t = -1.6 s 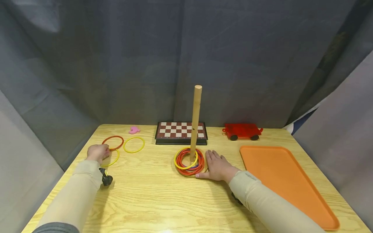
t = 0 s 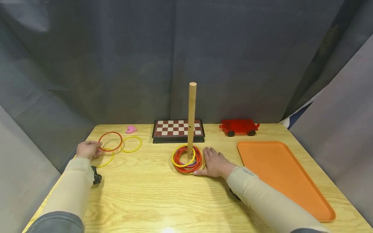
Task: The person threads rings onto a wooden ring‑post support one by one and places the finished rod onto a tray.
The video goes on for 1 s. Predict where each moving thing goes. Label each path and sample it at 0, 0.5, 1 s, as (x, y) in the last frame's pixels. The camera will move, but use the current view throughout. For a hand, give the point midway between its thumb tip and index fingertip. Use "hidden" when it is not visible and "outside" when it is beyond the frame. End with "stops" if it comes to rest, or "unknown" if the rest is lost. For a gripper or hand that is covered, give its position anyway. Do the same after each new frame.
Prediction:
red plastic ring: (110, 141) (106, 119) (155, 71)
left hand: (110, 143) (106, 117) (148, 70)

